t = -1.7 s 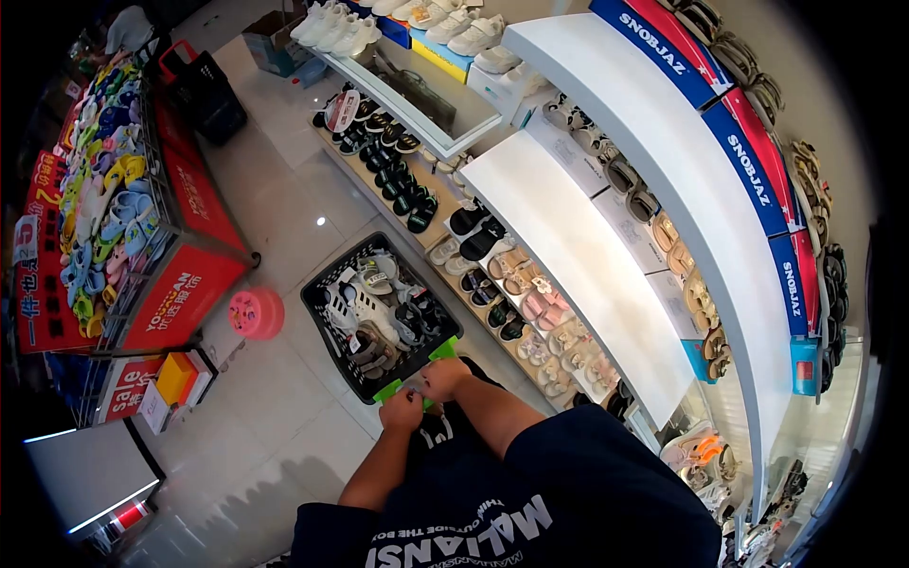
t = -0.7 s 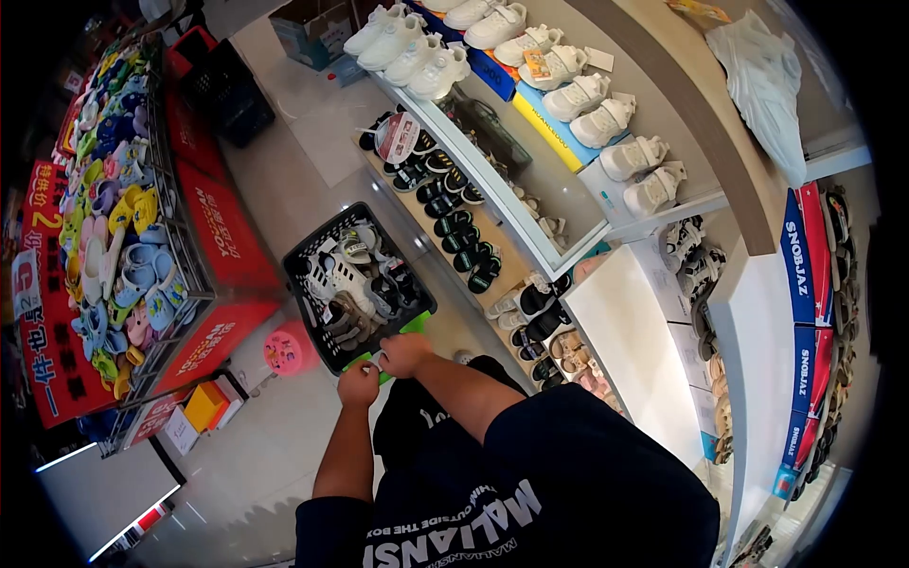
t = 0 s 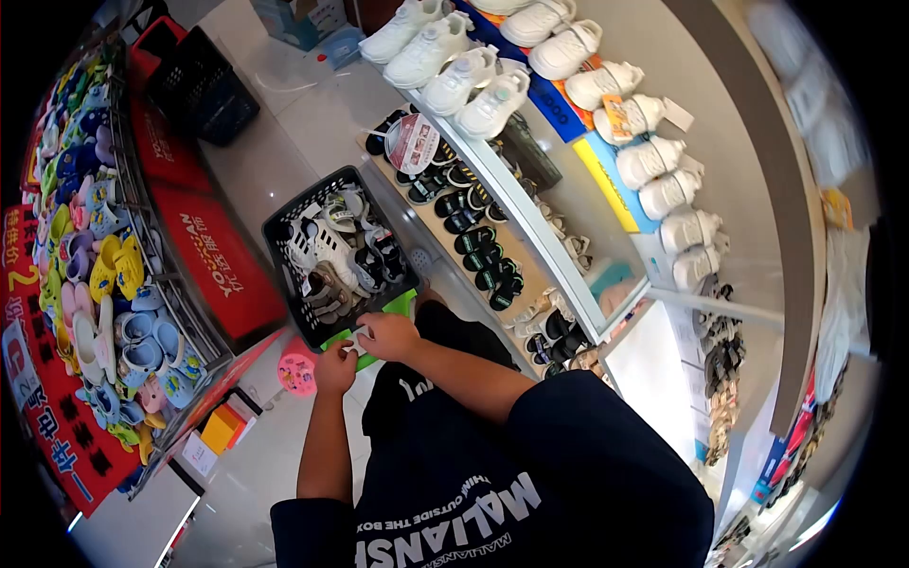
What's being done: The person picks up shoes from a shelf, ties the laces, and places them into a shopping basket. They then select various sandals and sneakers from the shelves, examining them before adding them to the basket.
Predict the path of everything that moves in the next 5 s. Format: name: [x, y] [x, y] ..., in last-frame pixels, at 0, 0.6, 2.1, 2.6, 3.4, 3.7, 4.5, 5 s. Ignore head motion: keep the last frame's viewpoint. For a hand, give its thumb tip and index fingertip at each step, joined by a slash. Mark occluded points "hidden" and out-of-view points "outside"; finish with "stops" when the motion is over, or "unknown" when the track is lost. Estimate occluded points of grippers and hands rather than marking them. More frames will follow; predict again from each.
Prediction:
black shopping basket with green handle: [341, 258] [325, 230] [321, 242] stops
pair of small white sneakers: [477, 92] [478, 96] [368, 272] [339, 220] [348, 221] stops
pair of white sneakers with dial closures: [415, 38] [415, 38] [415, 38] [415, 38] [358, 83] [303, 186] [318, 209] [319, 203]
left hand: [353, 353]/[349, 345] [370, 276]/[372, 272] [337, 265]/[341, 265] [337, 177]/[329, 187] [345, 131]/[320, 140] [310, 229]/[294, 221] [309, 229]/[299, 238] [316, 302]/[319, 295]
right hand: [362, 339]/[364, 328] [459, 80]/[491, 66] [330, 251]/[347, 230] [352, 118]/[361, 93] [357, 90]/[349, 68] [296, 190]/[279, 179] [301, 204]/[300, 186] [333, 280]/[340, 266]

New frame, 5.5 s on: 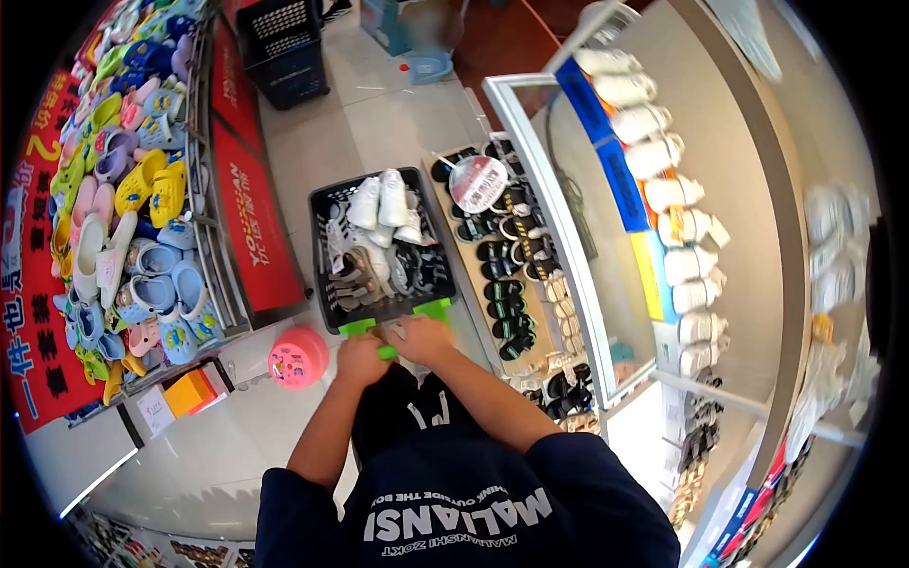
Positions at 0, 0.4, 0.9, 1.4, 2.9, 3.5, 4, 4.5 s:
black shopping basket with green handle: [381, 250] [392, 274] [410, 357] [439, 417] [481, 524] [485, 512] stops
pair of brown strap sandals: [355, 278] [355, 278] [355, 278] [355, 278] [355, 278] [471, 527] [520, 556] [617, 535]
left hand: [389, 356]/[382, 352] [392, 374]/[386, 365] [432, 453]/[428, 449] [456, 499]/[451, 493] [481, 551]/[480, 546] [462, 531]/[464, 534] [507, 563]/[507, 565] [604, 543]/[601, 543]
right hand: [392, 333]/[403, 327] [405, 358]/[413, 354] [447, 439]/[451, 434] [473, 488]/[476, 485] outside/[506, 559] [485, 540]/[482, 535] [527, 567]/[527, 564] [605, 549]/[611, 546]

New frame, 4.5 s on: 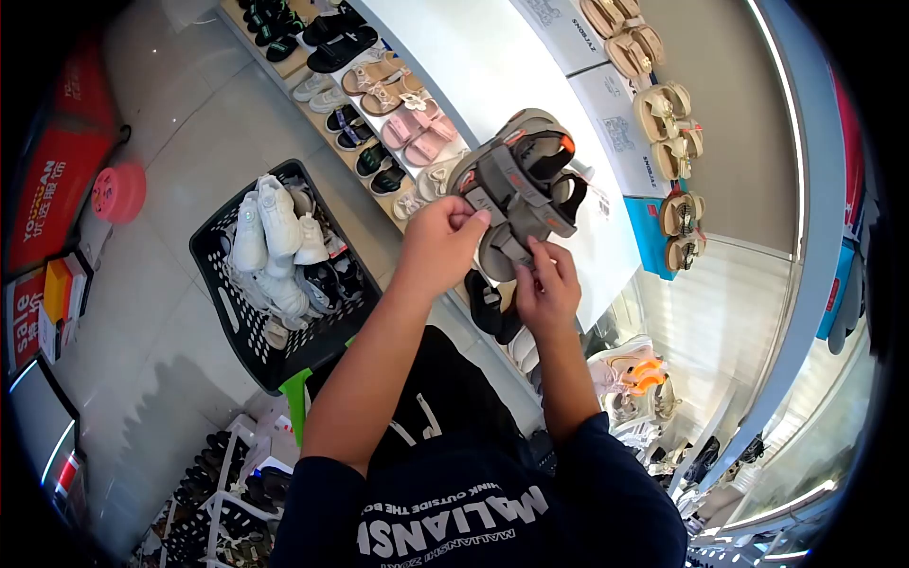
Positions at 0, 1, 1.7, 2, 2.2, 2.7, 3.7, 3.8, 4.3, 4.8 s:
pair of brown strap sandals: [520, 187] [535, 131] [456, 13] [448, 10] stops
left hand: [485, 214]/[480, 224] [494, 160]/[490, 166] [423, 15]/[410, 22] [418, 45]/[398, 12] [385, 86]/[363, 46] [299, 334]/[291, 329] [254, 249]/[259, 256] [257, 248]/[259, 254] [260, 266]/[267, 272] [244, 233]/[248, 237]
right hand: [520, 265]/[528, 238] [543, 197]/[552, 171] [463, 46]/[472, 21] [450, 44]/[461, 20] [447, 40]/[460, 17] [324, 302]/[326, 271] [267, 251]/[303, 229] [266, 252]/[301, 228] [276, 263]/[298, 236] [373, 33]/[396, 3]

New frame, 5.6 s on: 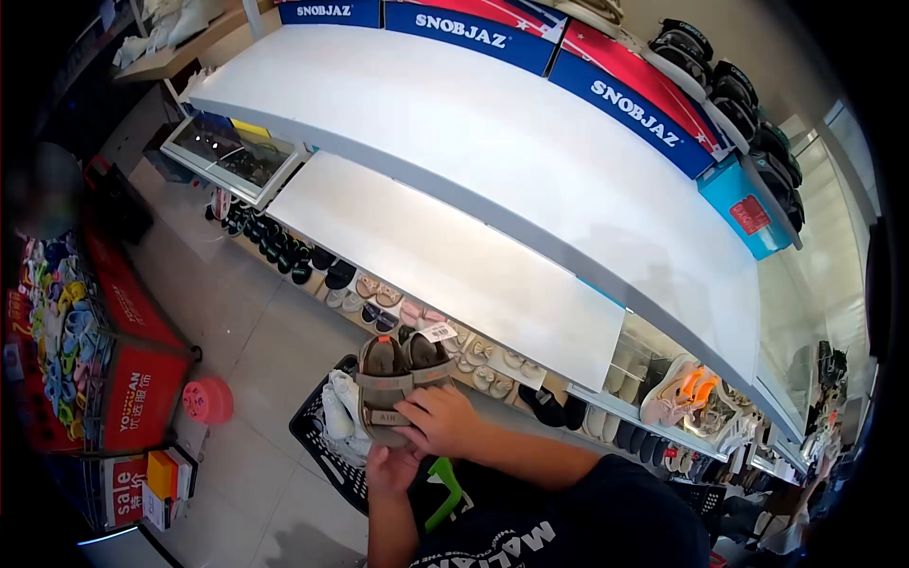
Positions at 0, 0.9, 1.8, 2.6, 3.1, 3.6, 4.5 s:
black shopping basket with green handle: [348, 433] [348, 433] [366, 435] [361, 440] [361, 434] [361, 434] [304, 398]
pair of brown strap sandals: [403, 381] [757, 329] [747, 313] hidden hidden hidden hidden
left hand: [380, 451]/[390, 411] [717, 410]/[721, 390] [449, 482]/[439, 480] [403, 503]/[402, 508] [383, 469]/[381, 473] [367, 464]/[368, 467] [327, 463]/[336, 470]
right hand: [402, 430]/[400, 408] [748, 389]/[770, 367] [474, 478]/[479, 474] [418, 503]/[419, 498] [387, 437]/[391, 433] [405, 478]/[407, 467] [339, 441]/[354, 439]

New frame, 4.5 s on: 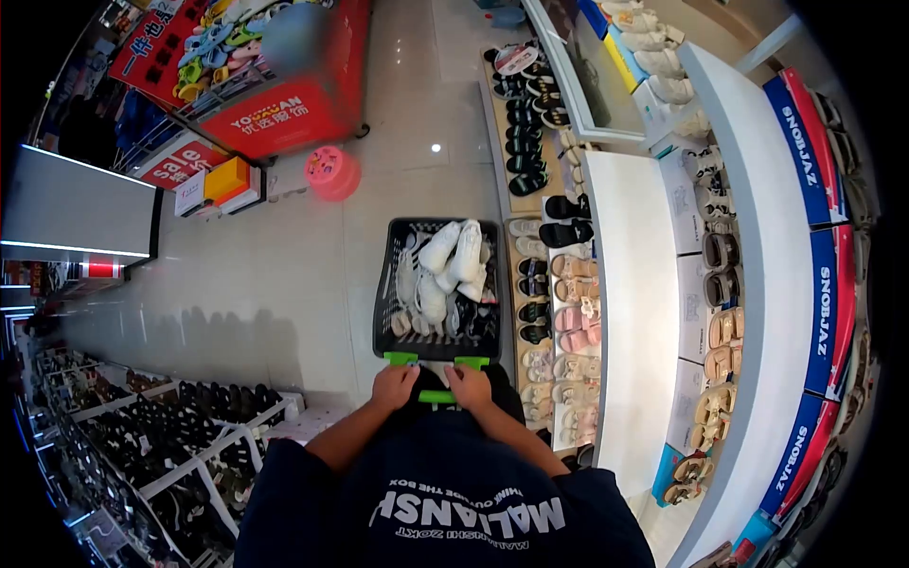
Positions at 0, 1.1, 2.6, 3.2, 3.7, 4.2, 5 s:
black shopping basket with green handle: [439, 288] [431, 158] [433, 74] [429, 97] stops
pair of white sneakers with dial closures: [453, 248] [453, 248] [453, 248] [429, 84] [426, 82] [426, 64] [441, 65]
left hand: [416, 370]/[412, 376] [410, 190]/[406, 194] [413, 74]/[408, 81] [424, 60]/[418, 72] [420, 65]/[421, 75] [420, 50]/[420, 54] [422, 58]/[420, 63]
right hand: [446, 368]/[453, 373] [452, 183]/[456, 188] [439, 62]/[445, 67] [448, 54]/[443, 66] [441, 52]/[435, 62] [440, 36]/[441, 42] [454, 50]/[453, 55]

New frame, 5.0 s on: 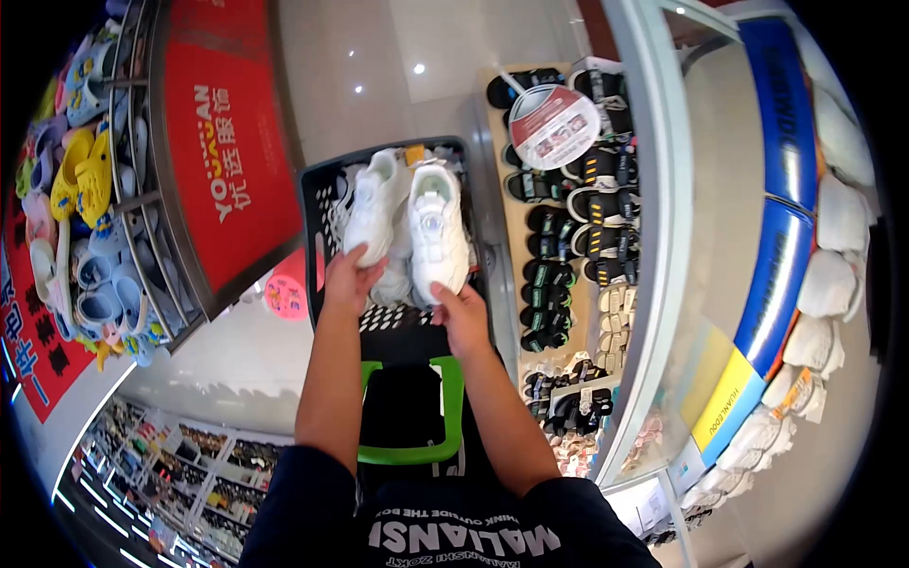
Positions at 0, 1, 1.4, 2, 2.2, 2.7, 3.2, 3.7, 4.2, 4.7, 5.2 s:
black shopping basket with green handle: [398, 248] [398, 248] [398, 248] [388, 270] [386, 297] [392, 366] [416, 438] [428, 480] [442, 510] [446, 496] [446, 496]
pair of white sneakers with dial closures: [406, 222] [724, 82] [723, 83] [723, 83] [723, 83] [723, 83] [723, 83] hidden hidden hidden hidden
left hand: [365, 250]/[364, 242] [683, 30]/[614, 10] [474, 257]/[456, 243] [409, 421]/[399, 408] [386, 451]/[376, 449] [395, 476]/[391, 469] [413, 508]/[410, 504] [420, 518]/[417, 513] [433, 534]/[432, 530] [450, 514]/[442, 504] [440, 474]/[424, 464]
right hand: [433, 286]/[432, 284] [712, 137]/[642, 141] [489, 249]/[484, 257] [406, 447]/[418, 433] [404, 456]/[423, 453] [422, 475]/[433, 466] [437, 501]/[446, 496] [443, 520]/[450, 515] [457, 539]/[461, 533] [465, 501]/[469, 491] [463, 502]/[467, 492]

